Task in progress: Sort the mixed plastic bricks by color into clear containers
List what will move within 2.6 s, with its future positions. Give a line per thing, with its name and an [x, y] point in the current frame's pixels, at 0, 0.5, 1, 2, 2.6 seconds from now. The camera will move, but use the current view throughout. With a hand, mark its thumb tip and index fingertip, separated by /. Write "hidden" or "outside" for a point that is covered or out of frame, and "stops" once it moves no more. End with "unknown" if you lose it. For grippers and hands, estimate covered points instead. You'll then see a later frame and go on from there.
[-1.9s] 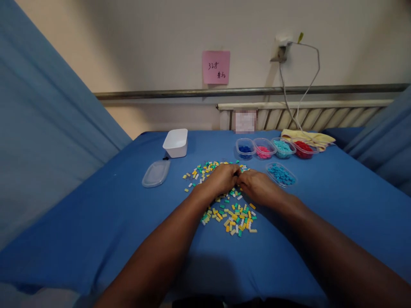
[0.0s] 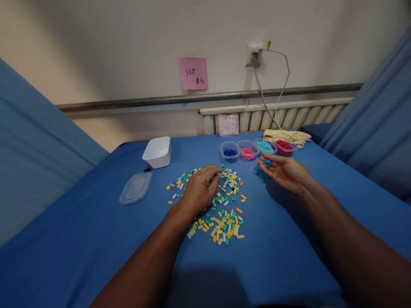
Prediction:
left hand: [219, 177]/[226, 173] [206, 171]/[209, 167] [214, 183]/[218, 181] [203, 192]/[212, 187] [213, 189]/[215, 190]
right hand: [264, 159]/[264, 156] [275, 151]/[266, 155] [269, 152]/[257, 160] [232, 188]/[228, 186] [230, 188]/[229, 189]

